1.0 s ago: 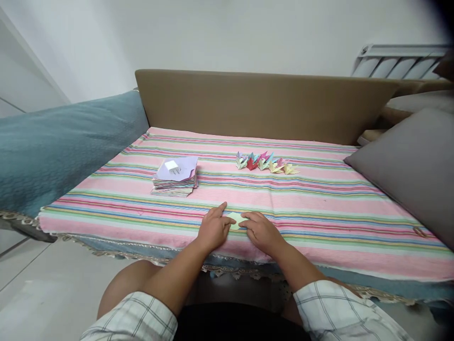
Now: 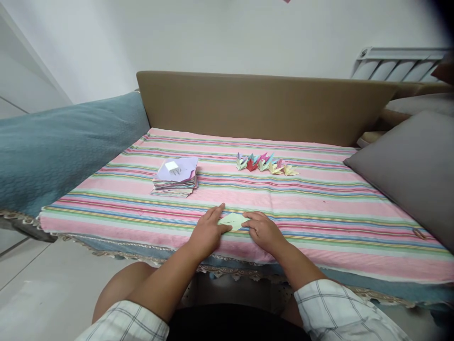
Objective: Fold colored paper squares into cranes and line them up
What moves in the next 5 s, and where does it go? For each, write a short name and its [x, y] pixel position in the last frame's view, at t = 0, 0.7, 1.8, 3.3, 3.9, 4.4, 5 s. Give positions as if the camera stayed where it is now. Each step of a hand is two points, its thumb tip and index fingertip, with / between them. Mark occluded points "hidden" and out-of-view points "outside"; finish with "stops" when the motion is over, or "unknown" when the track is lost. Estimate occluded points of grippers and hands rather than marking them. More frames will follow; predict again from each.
left hand: [221, 231]/[232, 227] [239, 247]/[246, 231] [225, 233]/[234, 233] [230, 226]/[231, 226] [229, 222]/[224, 225] [228, 222]/[224, 225] [228, 221]/[233, 217]
right hand: [253, 227]/[240, 226] [253, 228]/[241, 226] [249, 225]/[239, 222] [235, 227]/[235, 227] [236, 224]/[237, 227] [238, 223]/[236, 223] [245, 224]/[235, 222]

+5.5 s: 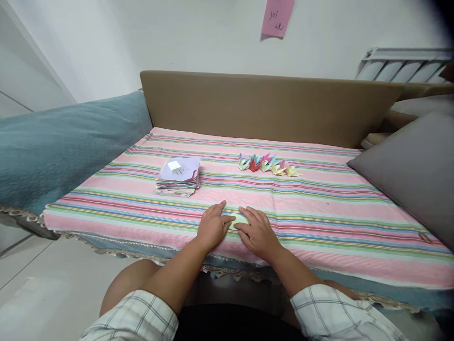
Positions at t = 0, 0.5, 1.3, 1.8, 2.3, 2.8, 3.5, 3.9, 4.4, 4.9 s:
left hand: [230, 222]/[235, 218] [229, 222]/[235, 217] [227, 226]/[235, 226] [212, 223]/[219, 225] [237, 252]/[239, 223] [236, 252]/[239, 223] [230, 250]/[233, 221] [220, 238]/[215, 212] [232, 230]/[234, 224] [233, 224]/[233, 219]
right hand: [241, 231]/[235, 227] [251, 230]/[244, 228] [241, 233]/[237, 230] [241, 233]/[237, 230] [243, 234]/[236, 227] [259, 235]/[252, 224] [235, 247]/[232, 221] [236, 242]/[231, 222] [239, 229]/[234, 222] [239, 220]/[235, 219]

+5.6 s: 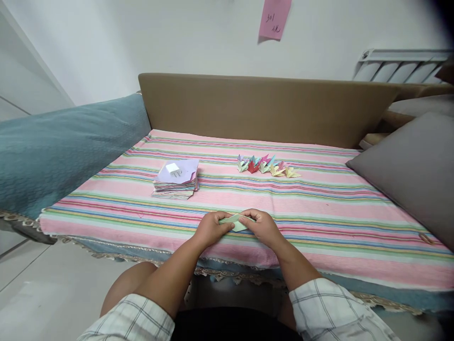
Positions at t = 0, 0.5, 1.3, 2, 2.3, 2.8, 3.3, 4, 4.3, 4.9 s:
left hand: [233, 225]/[235, 220] [237, 240]/[241, 226] [237, 238]/[239, 227] [236, 227]/[233, 229] [234, 224]/[230, 228] [235, 223]/[231, 227] [234, 223]/[237, 216] stops
right hand: [241, 218]/[239, 218] [241, 215]/[242, 215] [246, 227]/[239, 226] [245, 224]/[243, 227] [243, 222]/[244, 227] [242, 222]/[245, 227] [245, 222]/[243, 222] [250, 232]/[237, 225] [256, 230]/[243, 227] [242, 236]/[238, 227]

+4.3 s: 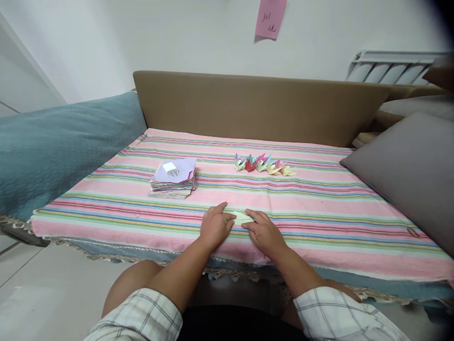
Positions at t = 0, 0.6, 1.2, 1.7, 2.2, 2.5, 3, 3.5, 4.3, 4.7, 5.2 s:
left hand: [232, 221]/[235, 216] [231, 221]/[235, 216] [225, 223]/[235, 223] [225, 223]/[235, 223] [216, 225]/[226, 223] [209, 222]/[217, 220] [230, 239]/[239, 224] [235, 230]/[239, 217] [228, 232]/[241, 228] [228, 225]/[235, 223] [229, 227]/[231, 224]
right hand: [253, 228]/[240, 226] [240, 234]/[236, 226] [241, 230]/[238, 228] [251, 226]/[248, 223] [239, 240]/[235, 220] [239, 239]/[235, 220] [246, 225]/[243, 215] [245, 226]/[245, 232] [244, 220]/[235, 215] [240, 223]/[234, 219] [238, 227]/[234, 224]

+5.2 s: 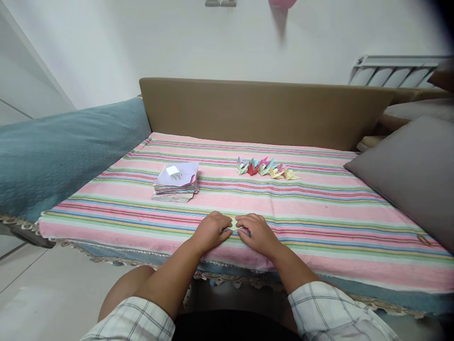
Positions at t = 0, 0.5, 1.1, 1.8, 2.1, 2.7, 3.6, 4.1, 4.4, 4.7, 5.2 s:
left hand: [231, 231]/[233, 228] [232, 229]/[231, 230] [230, 224]/[228, 228] [229, 223]/[226, 227] [227, 222]/[227, 221] [231, 229]/[235, 227] [229, 228]/[236, 228] [230, 228]/[236, 228] [231, 229]/[237, 228] [220, 227]/[227, 227] [233, 242]/[239, 225]
right hand: [240, 231]/[236, 228] [238, 227]/[238, 230] [237, 223]/[237, 227] [237, 224]/[238, 226] [239, 223]/[237, 223] [246, 223]/[237, 222] [253, 228]/[243, 230] [251, 230]/[241, 228] [237, 240]/[232, 225] stops

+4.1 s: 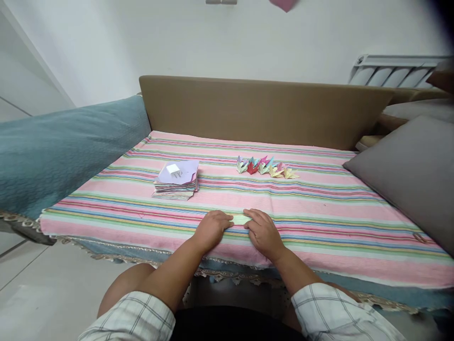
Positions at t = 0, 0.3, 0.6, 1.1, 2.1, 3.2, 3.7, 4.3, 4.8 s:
left hand: [229, 226]/[236, 225] [230, 226]/[236, 225] [220, 224]/[226, 225] [233, 239]/[238, 223] [230, 241]/[236, 222] [238, 252]/[234, 221] [238, 251]/[235, 221] [230, 216]/[231, 214] [230, 218]/[232, 217]
right hand: [251, 228]/[241, 226] [236, 237]/[231, 223] [236, 236]/[231, 223] [236, 235]/[231, 223] [226, 248]/[229, 219] [244, 247]/[243, 221] [239, 215]/[234, 214] [236, 220]/[233, 222] [237, 219]/[234, 213]

